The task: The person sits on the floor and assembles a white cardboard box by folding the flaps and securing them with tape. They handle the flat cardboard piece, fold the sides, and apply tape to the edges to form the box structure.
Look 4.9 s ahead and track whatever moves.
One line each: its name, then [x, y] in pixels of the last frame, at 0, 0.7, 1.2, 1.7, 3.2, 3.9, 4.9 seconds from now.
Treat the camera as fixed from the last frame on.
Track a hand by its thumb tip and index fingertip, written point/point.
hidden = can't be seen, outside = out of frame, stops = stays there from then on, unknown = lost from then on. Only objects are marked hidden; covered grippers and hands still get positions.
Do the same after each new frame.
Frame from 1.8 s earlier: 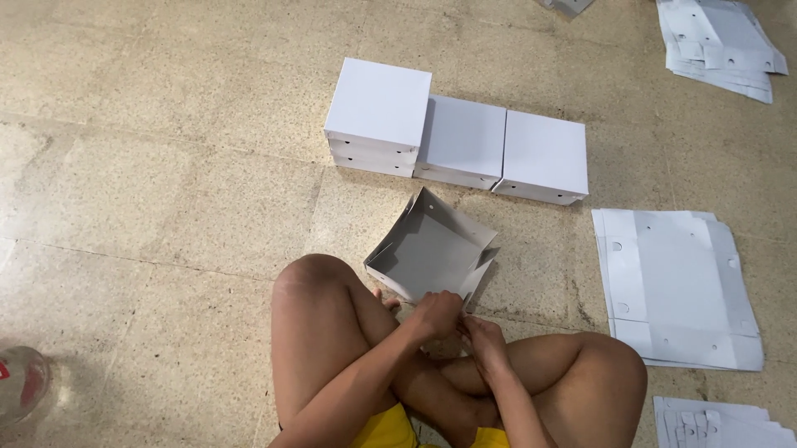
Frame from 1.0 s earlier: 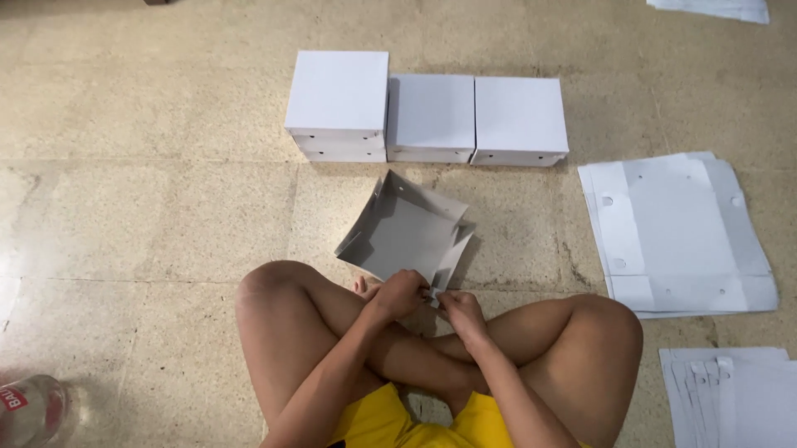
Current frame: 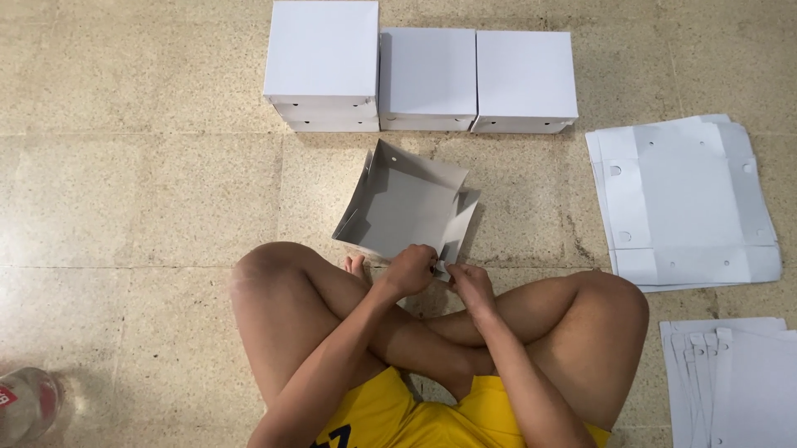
right hand: [449, 267]/[444, 278] [442, 272]/[442, 281] [442, 275]/[439, 281] [442, 273]/[438, 281] [439, 271]/[439, 274] [440, 273]/[440, 273] [441, 261]/[440, 259]

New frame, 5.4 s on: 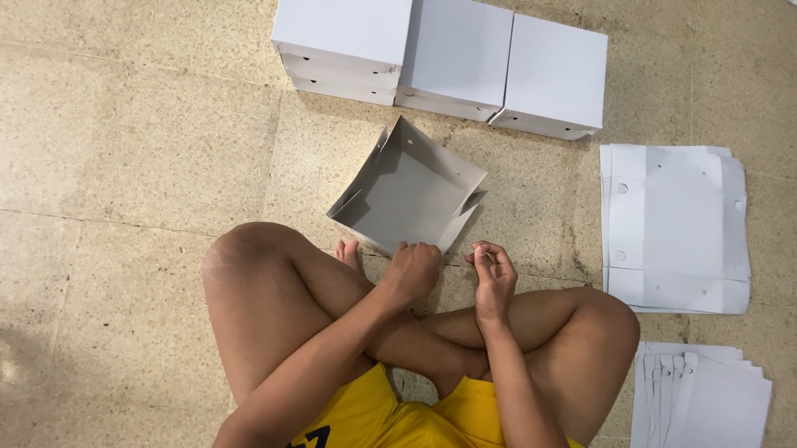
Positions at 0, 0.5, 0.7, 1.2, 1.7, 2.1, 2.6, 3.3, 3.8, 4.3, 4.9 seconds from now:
white cardboard box with grey inside: [406, 193] [408, 198] [415, 205] [437, 200] [432, 198] [424, 198] [423, 205] [425, 201] [427, 201] [408, 211] [405, 213]
left hand: [428, 269]/[427, 272] [424, 277]/[422, 280] [421, 279]/[422, 283] [402, 269]/[408, 266] [401, 262]/[408, 260] [411, 258]/[417, 236] [439, 259]/[447, 258] [445, 246]/[459, 240] [454, 247]/[471, 237] [469, 245]/[484, 244] [464, 244]/[483, 234]
right hand: [480, 248]/[475, 250] [514, 244]/[512, 246] [520, 243]/[518, 246] [528, 244]/[525, 246] [525, 246]/[530, 239] [501, 240]/[493, 225] [508, 242]/[496, 249] [497, 251]/[484, 260] [495, 251]/[492, 249] [474, 249]/[491, 229] [475, 249]/[468, 243]

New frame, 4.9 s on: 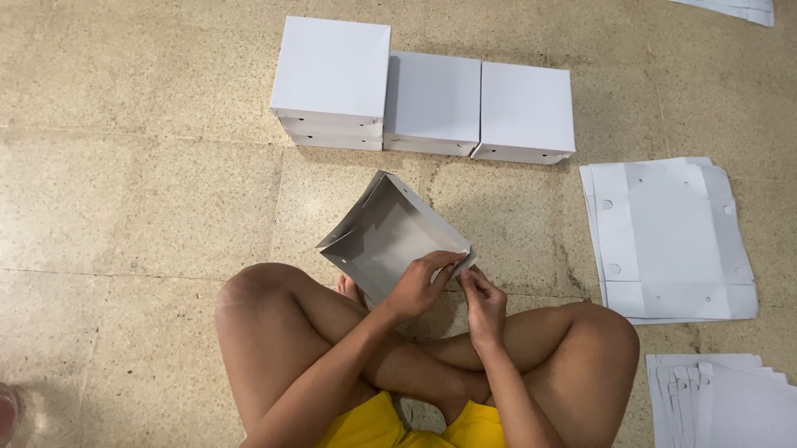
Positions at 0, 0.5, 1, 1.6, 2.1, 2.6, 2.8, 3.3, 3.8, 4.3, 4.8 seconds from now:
white cardboard box with grey inside: [395, 243] [400, 244] [399, 245] [400, 253] [399, 247] [396, 251] [396, 252] [393, 250] [396, 247] [402, 245] [453, 221]
left hand: [450, 266]/[467, 256] [452, 271]/[469, 258] [450, 272]/[468, 259] [456, 269]/[469, 261] [455, 267]/[466, 259] [458, 274]/[468, 267] [461, 273]/[470, 263] [459, 268]/[467, 257] [460, 273]/[471, 253] [443, 279]/[471, 264] [444, 279]/[449, 286]
right hand: [463, 271]/[458, 266] [470, 274]/[461, 275] [474, 279]/[468, 271] [471, 280]/[472, 272] [471, 281]/[469, 278] [469, 282]/[468, 279] [473, 284]/[470, 280] [468, 284]/[471, 282] [462, 284]/[459, 270] [472, 285]/[491, 260] [443, 291]/[458, 267]

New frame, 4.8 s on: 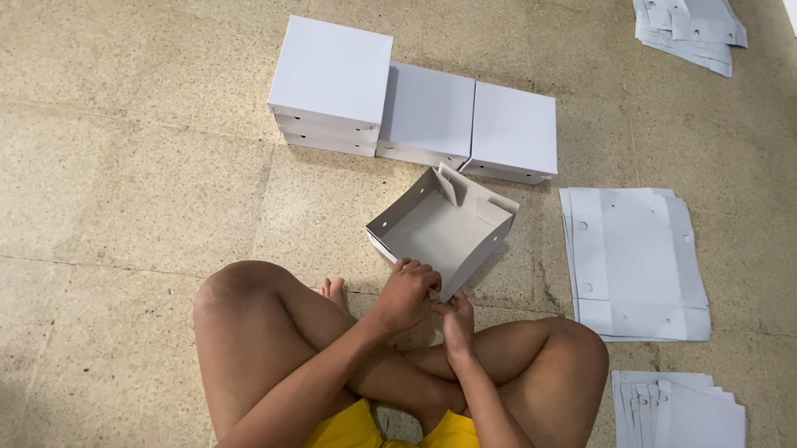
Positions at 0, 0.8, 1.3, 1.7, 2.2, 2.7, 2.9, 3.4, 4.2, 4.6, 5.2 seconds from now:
white cardboard box with grey inside: [442, 230] [432, 230] [445, 225] [443, 242] [425, 239] [390, 240] stops
left hand: [431, 286]/[435, 294] [434, 305]/[431, 299] [443, 292]/[450, 284] [410, 303]/[420, 295] [400, 294]/[407, 277] [420, 308]/[416, 300] [423, 315]/[418, 305] [412, 306]/[413, 303] [417, 299]/[415, 299] [419, 302]/[419, 296] [415, 295]/[419, 294]
right hand: [428, 299]/[443, 276] [429, 303]/[432, 287] [431, 301]/[435, 289] [441, 299]/[455, 284] [451, 283]/[474, 272] [436, 281]/[432, 288] [432, 289]/[433, 291] [427, 293]/[421, 303] [433, 289]/[426, 300] [433, 291]/[431, 297] [430, 298]/[428, 301]

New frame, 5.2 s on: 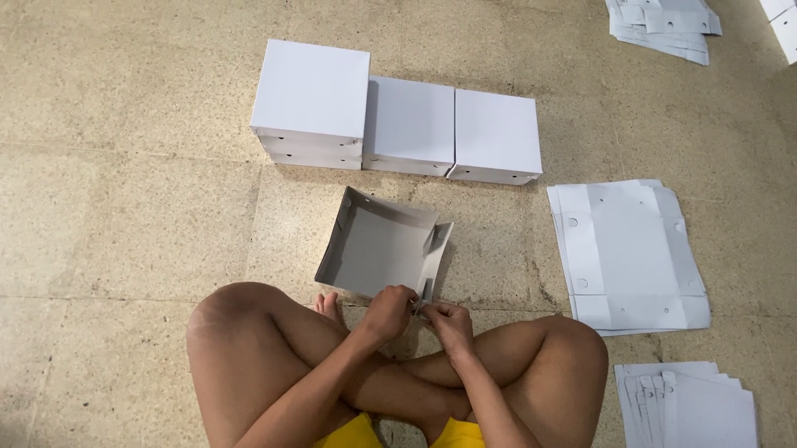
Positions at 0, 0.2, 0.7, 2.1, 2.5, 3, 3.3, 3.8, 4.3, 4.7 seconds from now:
white cardboard box with grey inside: [382, 249] [381, 249] [380, 250] [418, 259] [401, 252] [389, 253] [383, 252] [382, 253] [379, 259] [379, 260]
left hand: [408, 304]/[413, 303] [406, 304]/[409, 301] [411, 298]/[413, 306] [407, 328]/[408, 326] [391, 317]/[391, 310] [397, 314]/[408, 292] [402, 310]/[413, 300] [419, 295]/[432, 291] [438, 292]/[449, 284] [440, 295]/[450, 276]
right hand: [424, 307]/[423, 309] [417, 305]/[418, 305] [421, 306]/[417, 299] [445, 300]/[493, 283] [442, 299]/[458, 279] [433, 300]/[440, 284] [435, 297]/[439, 282] [433, 292]/[444, 284] [443, 289]/[451, 269] [440, 293]/[460, 272]

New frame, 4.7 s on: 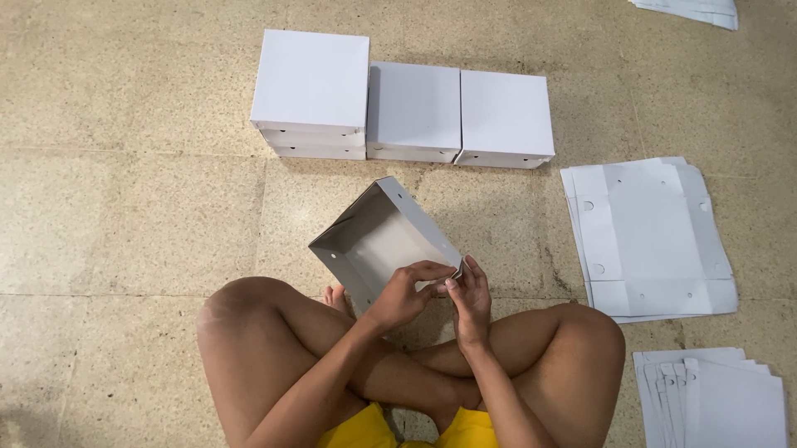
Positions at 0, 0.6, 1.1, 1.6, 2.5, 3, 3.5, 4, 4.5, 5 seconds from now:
left hand: [447, 285]/[457, 265] [444, 284]/[453, 265] [444, 282]/[447, 260] [439, 278]/[444, 262] [431, 267]/[442, 263] [440, 273]/[448, 269] stops
right hand: [448, 282]/[469, 260] [450, 276]/[446, 268] [454, 278]/[446, 275] [457, 279]/[451, 272] [453, 280]/[449, 285] [457, 285]/[456, 283] [455, 284]/[460, 272] [453, 288]/[454, 283] [455, 286]/[456, 279] [460, 286]/[469, 276]

